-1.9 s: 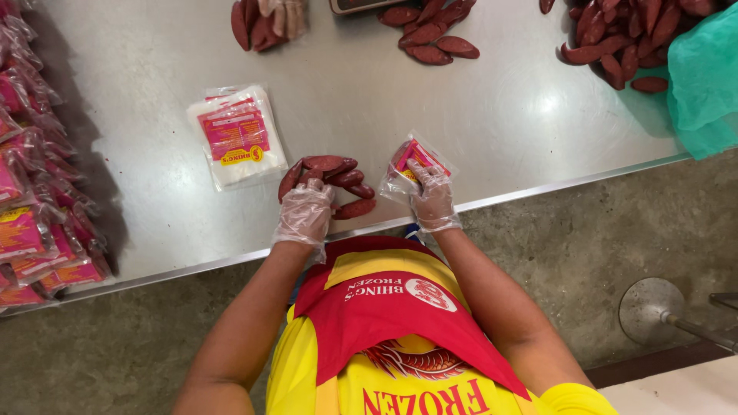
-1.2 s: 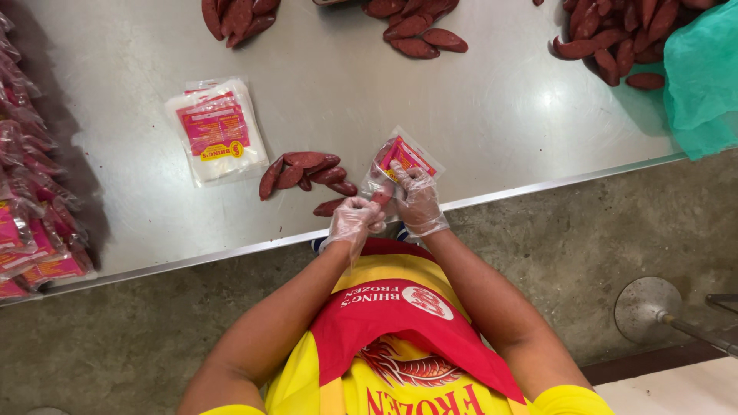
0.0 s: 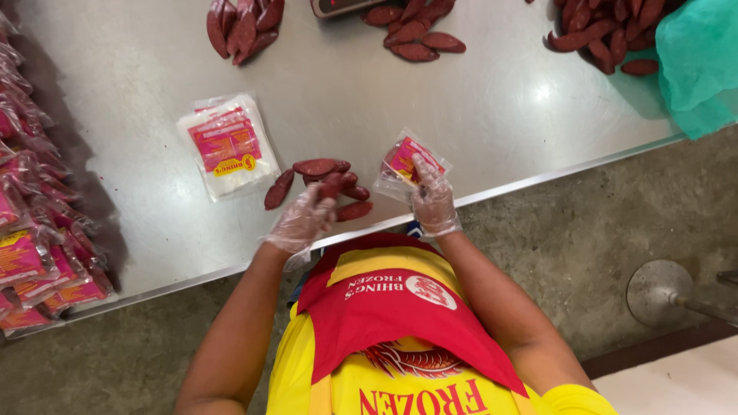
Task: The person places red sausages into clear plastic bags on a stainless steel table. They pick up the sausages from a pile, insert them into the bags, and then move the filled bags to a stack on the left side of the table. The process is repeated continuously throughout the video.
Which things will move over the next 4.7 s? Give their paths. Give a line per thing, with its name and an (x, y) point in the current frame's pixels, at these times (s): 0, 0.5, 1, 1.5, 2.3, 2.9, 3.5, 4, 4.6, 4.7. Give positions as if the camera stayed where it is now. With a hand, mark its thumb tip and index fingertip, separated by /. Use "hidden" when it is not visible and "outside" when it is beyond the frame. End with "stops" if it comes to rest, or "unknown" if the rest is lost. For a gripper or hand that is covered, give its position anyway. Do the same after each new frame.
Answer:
red sausage slice: (330, 186) (386, 196) hidden hidden hidden hidden hidden hidden hidden hidden
red sausage slice: hidden hidden hidden (295, 161) (398, 204) hidden hidden hidden hidden hidden
red sausage slice: (353, 211) (353, 211) (353, 211) (353, 211) (353, 211) (353, 211) (348, 222) (386, 193) hidden hidden
left hand: (330, 204)/(329, 194) (386, 196)/(388, 193) (388, 203)/(392, 209) (304, 162)/(304, 156) (393, 208)/(389, 209) (397, 191)/(403, 185) (341, 231)/(337, 220) (383, 207)/(390, 196) (358, 204)/(365, 188) (354, 204)/(360, 190)
right hand: (420, 188)/(415, 155) (413, 194)/(407, 166) (410, 204)/(409, 177) (422, 172)/(415, 173) (408, 166)/(391, 162) (388, 178)/(371, 167) (387, 202)/(387, 169) (406, 198)/(399, 180) (397, 200)/(399, 178) (395, 199)/(400, 174)

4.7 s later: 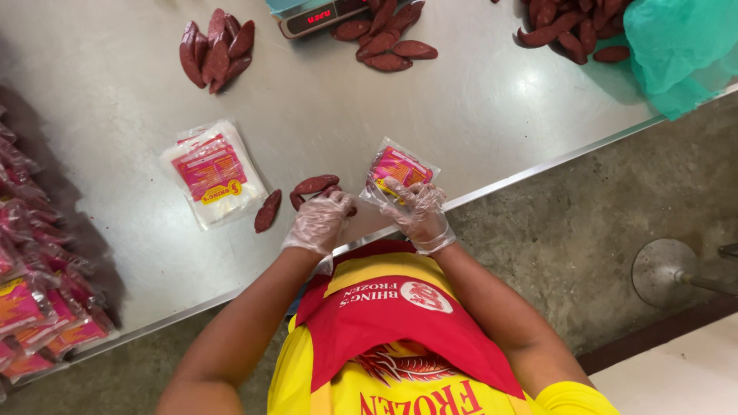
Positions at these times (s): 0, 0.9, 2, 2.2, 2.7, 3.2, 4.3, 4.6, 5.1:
red sausage slice: (324, 195) (324, 195) (324, 195) (337, 192) (349, 209) hidden hidden hidden hidden
red sausage slice: (296, 201) (296, 201) (296, 201) (296, 201) (296, 201) (296, 201) (353, 225) hidden hidden
left hand: (346, 218)/(350, 203) (371, 196)/(370, 195) (313, 215)/(301, 196) (335, 200)/(339, 183) (342, 212)/(337, 203) (396, 196)/(400, 199) (346, 229)/(341, 225) (396, 205)/(388, 198) (321, 181)/(323, 167)
right hand: (385, 209)/(388, 184) (386, 202)/(379, 183) (401, 204)/(409, 170) (403, 208)/(419, 175) (401, 206)/(400, 190) (401, 212)/(399, 201) (398, 203)/(398, 186) (398, 204)/(397, 188) (408, 201)/(403, 192)

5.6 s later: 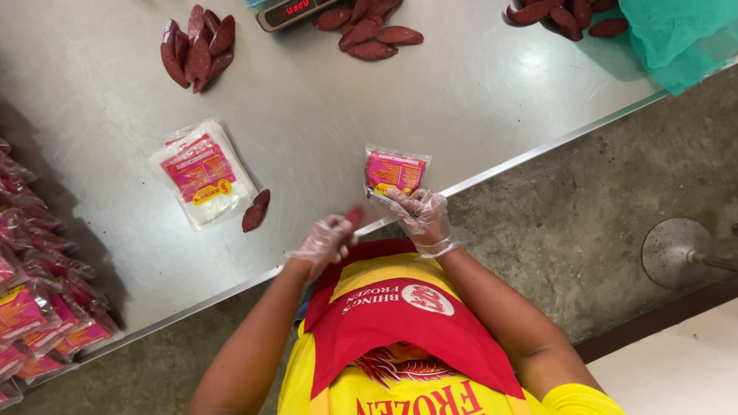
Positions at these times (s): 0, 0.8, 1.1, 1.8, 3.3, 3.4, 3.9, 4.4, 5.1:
red sausage slice: (353, 218) (387, 210) hidden hidden hidden hidden hidden hidden hidden
red sausage slice: (256, 211) (256, 211) (256, 211) (259, 212) (384, 225) (385, 224) (390, 221) stops
left hand: (348, 224)/(350, 227) (387, 219)/(394, 211) (389, 200)/(394, 195) (263, 223)/(251, 205) (389, 233)/(389, 207) (390, 226)/(387, 205) (387, 212)/(388, 200) (389, 207)/(393, 194) (389, 205)/(390, 195)
right hand: (392, 207)/(387, 190) (391, 212)/(386, 193) (392, 212)/(384, 196) (374, 204)/(375, 184) (374, 212)/(369, 201) (375, 211)/(369, 200) (375, 211)/(372, 201) (399, 207)/(385, 172) (400, 204)/(386, 164)

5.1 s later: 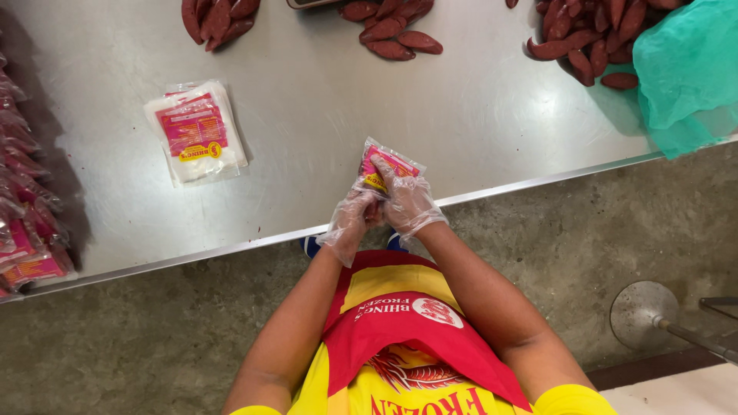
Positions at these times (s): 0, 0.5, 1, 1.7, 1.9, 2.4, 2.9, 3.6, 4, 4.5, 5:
red sausage slice: (372, 211) (374, 204) (372, 209) (367, 219) (362, 223) (360, 211) (364, 211) hidden hidden hidden hidden
left hand: (371, 198)/(374, 188) (377, 211)/(377, 203) (378, 202)/(374, 195) (372, 203)/(373, 193) (368, 211)/(373, 201) (359, 216)/(365, 211) (359, 204)/(366, 199) (381, 204)/(378, 171) (383, 199)/(393, 167) (386, 204)/(394, 176) (378, 195)/(377, 167)
right hand: (382, 197)/(376, 154) (389, 198)/(390, 152) (385, 197)/(388, 154) (376, 208)/(378, 168) (376, 206)/(378, 171) (372, 197)/(372, 174) (369, 200)/(366, 178) (380, 203)/(396, 167) (388, 205)/(405, 169) (385, 206)/(403, 174) (406, 208)/(412, 181)

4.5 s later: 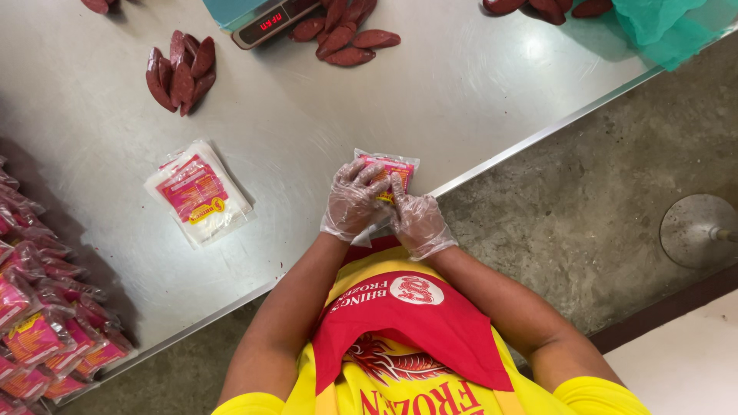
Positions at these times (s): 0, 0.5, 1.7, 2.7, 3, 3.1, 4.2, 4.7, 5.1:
clear plastic bag with pink label, holding sausages: (385, 178) (389, 178) (393, 188) (386, 194) (361, 197) (366, 197) (381, 192) (380, 189) (340, 240)
left hand: (391, 208)/(389, 179) (380, 201)/(370, 175) (393, 194)/(394, 200) (363, 176)/(374, 181) (338, 180)/(341, 176) (342, 186)/(349, 181) (364, 215)/(361, 187) (368, 220)/(353, 196) (317, 263)/(318, 246)
right hand: (391, 210)/(397, 175) (411, 207)/(408, 179) (435, 152)/(436, 144) (381, 173)/(360, 184) (356, 186)/(355, 183) (359, 184)/(357, 181) (378, 176)/(379, 157) (379, 211)/(371, 192) (328, 228)/(334, 224)

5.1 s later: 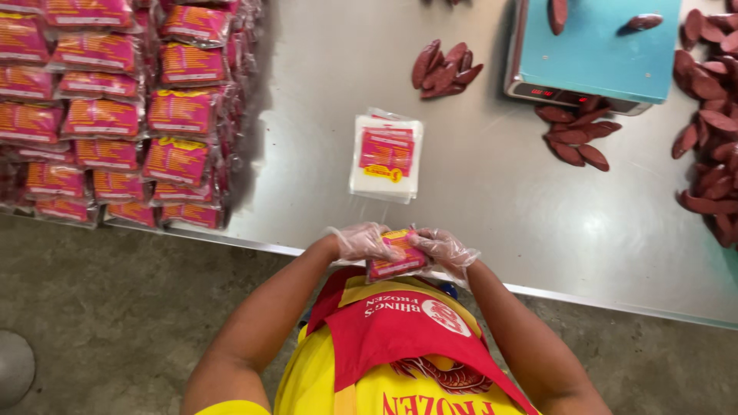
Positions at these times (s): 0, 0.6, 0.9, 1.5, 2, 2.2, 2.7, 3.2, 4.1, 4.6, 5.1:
clear plastic bag with pink label, holding sausages: (395, 254) (91, 39) outside (134, 94) stops
empty clear plastic bag with pink label: (386, 157) (386, 157) (386, 157) (386, 157) (386, 157) (386, 157) (386, 157) (368, 170) (371, 205) (402, 276) (408, 260)
bunch of red sausage slices: (445, 69) (445, 69) (445, 69) (445, 69) (453, 50) (461, 86) (466, 213) (434, 235) stops
red sausage slice: hidden hidden hidden hidden hidden (469, 63) (469, 63) (470, 125) (436, 236) hidden hidden
left hand: (398, 262)/(391, 247) (179, 75)/(164, 39) (157, 33)/(133, 16) (283, 78)/(277, 52) (478, 61)/(464, 36) (472, 101)/(469, 87) (473, 232)/(473, 221) (375, 201)/(360, 193) (359, 182)/(351, 188) (381, 263)/(374, 256) (428, 241)/(428, 239)
right hand: (411, 240)/(406, 239) (398, 237)/(395, 229) (426, 247)/(424, 240) (450, 244)/(456, 240) (455, 237)/(460, 232) (454, 237)/(456, 232) (487, 201)/(499, 185) (455, 142)/(461, 136) (424, 240)/(429, 215) (420, 258)/(416, 258) (443, 247)/(436, 233)

